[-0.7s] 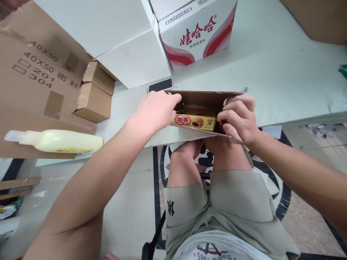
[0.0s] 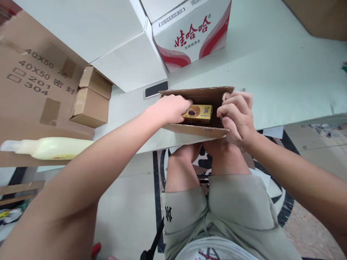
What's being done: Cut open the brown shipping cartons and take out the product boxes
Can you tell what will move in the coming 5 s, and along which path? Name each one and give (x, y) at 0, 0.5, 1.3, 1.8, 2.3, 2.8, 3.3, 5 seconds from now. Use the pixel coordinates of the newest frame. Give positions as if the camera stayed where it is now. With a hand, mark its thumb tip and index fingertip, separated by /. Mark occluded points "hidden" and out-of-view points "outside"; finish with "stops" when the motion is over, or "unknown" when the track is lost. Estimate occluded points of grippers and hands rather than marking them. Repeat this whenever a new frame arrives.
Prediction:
brown shipping carton: (198, 112) (193, 107) (192, 107) (192, 107) (192, 107) (192, 107) (192, 107) (249, 2)
yellow cream puff snack box: (196, 112) (141, 11) (168, 40) (169, 31) (245, 33) (255, 38) (234, 24) hidden
left hand: (180, 118)/(187, 112) (144, 52)/(135, 43) (122, 51)/(145, 59) (166, 18)/(168, 47) (147, 99)/(151, 102) (158, 119)/(155, 113) stops
right hand: (223, 114)/(212, 117) (222, 99)/(210, 99) outside/(195, 12) unknown

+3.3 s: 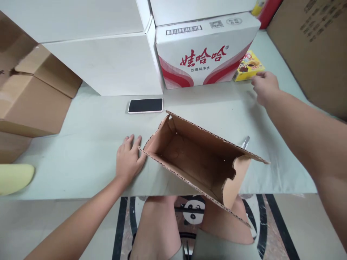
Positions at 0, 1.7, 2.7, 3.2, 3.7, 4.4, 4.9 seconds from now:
brown shipping carton: (196, 162) (270, 53) (232, 82) hidden hidden hidden hidden
brown shipping carton: (31, 105) (31, 105) (31, 105) (38, 111) (42, 127) (50, 162) (166, 147)
left hand: (143, 150)/(140, 137) (143, 149)/(141, 138) (140, 150)/(139, 139) (35, 122)/(4, 113) unknown
right hand: (250, 75)/(251, 75) (289, 61)/(282, 63) (167, 173)/(168, 162) (164, 176)/(167, 164) (164, 175)/(167, 164) (167, 174)/(168, 164) (193, 166)/(191, 161)

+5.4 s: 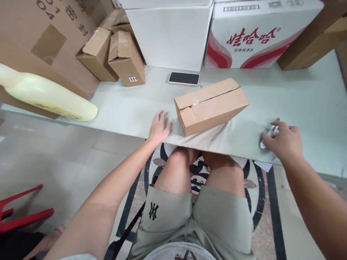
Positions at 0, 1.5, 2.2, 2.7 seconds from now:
white utility knife: (271, 134) (306, 130) (239, 78) (214, 75)
brown shipping carton: (211, 106) (211, 106) (211, 106) (205, 110)
left hand: (171, 122)/(168, 113) (172, 127)/(171, 118) (172, 126)/(170, 119) (186, 114)/(186, 99)
right hand: (262, 134)/(267, 125) (276, 133)/(282, 130) (239, 71)/(234, 77) (211, 77)/(209, 83)

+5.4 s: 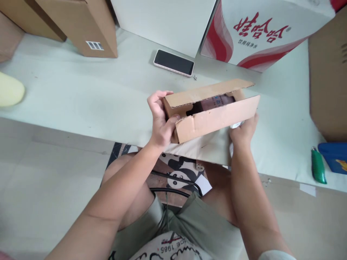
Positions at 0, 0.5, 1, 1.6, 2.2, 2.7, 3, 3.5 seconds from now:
white utility knife: (236, 126) hidden hidden hidden (245, 115) stops
brown shipping carton: (210, 110) (210, 109) (211, 123) (216, 119) (226, 121) (232, 124) (239, 123) (240, 134)
pink product box: (214, 103) (214, 103) (214, 103) (214, 103) (214, 103) (216, 127) (227, 114) (233, 54)
left hand: (178, 119)/(166, 92) (175, 114)/(170, 110) (165, 130)/(184, 129) (162, 133)/(173, 121) (207, 112)/(224, 109) (233, 124)/(245, 133) (258, 104)/(251, 101) unknown
right hand: (232, 119)/(237, 111) (275, 115)/(254, 107) (279, 147)/(227, 128) (274, 158)/(252, 125) (259, 149)/(259, 122) (250, 141)/(262, 122) (257, 140)/(273, 122) (259, 141)/(294, 114)

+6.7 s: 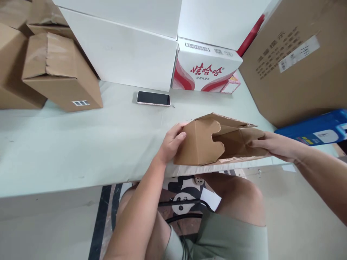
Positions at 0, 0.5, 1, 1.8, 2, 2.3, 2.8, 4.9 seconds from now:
white utility knife: (220, 131) (220, 131) (220, 131) (220, 131) (220, 131) (220, 131) hidden (241, 145)
brown shipping carton: (217, 141) (266, 94) (251, 91) (240, 88) stops
brown shipping carton: (62, 72) (62, 72) (62, 72) (62, 72) (62, 72) (62, 72) (75, 79) (187, 143)
left hand: (187, 131)/(192, 128) (175, 125)/(179, 124) (181, 126)/(184, 129) (182, 128)/(184, 129) (172, 127)/(175, 130) (144, 127)/(148, 130) (122, 128)/(127, 132) (163, 124)/(155, 115)
right hand: (246, 146)/(245, 140) (285, 122)/(286, 115) (268, 102)/(267, 98) unknown

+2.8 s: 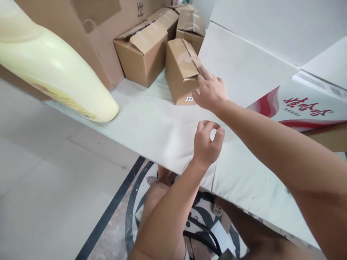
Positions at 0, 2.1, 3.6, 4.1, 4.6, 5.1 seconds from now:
white utility knife: hidden outside (337, 198) (285, 177) stops
brown shipping carton: (183, 71) (266, 170) (262, 171) (264, 172) (283, 176) (296, 182)
left hand: (221, 128)/(221, 133) (258, 142)/(246, 128) (250, 131)/(250, 137) (251, 133)/(247, 140) (258, 135)/(251, 140) outside
right hand: (194, 92)/(191, 78) outside (319, 197)/(328, 184) outside (305, 211)/(300, 200) (296, 209)/(303, 205)

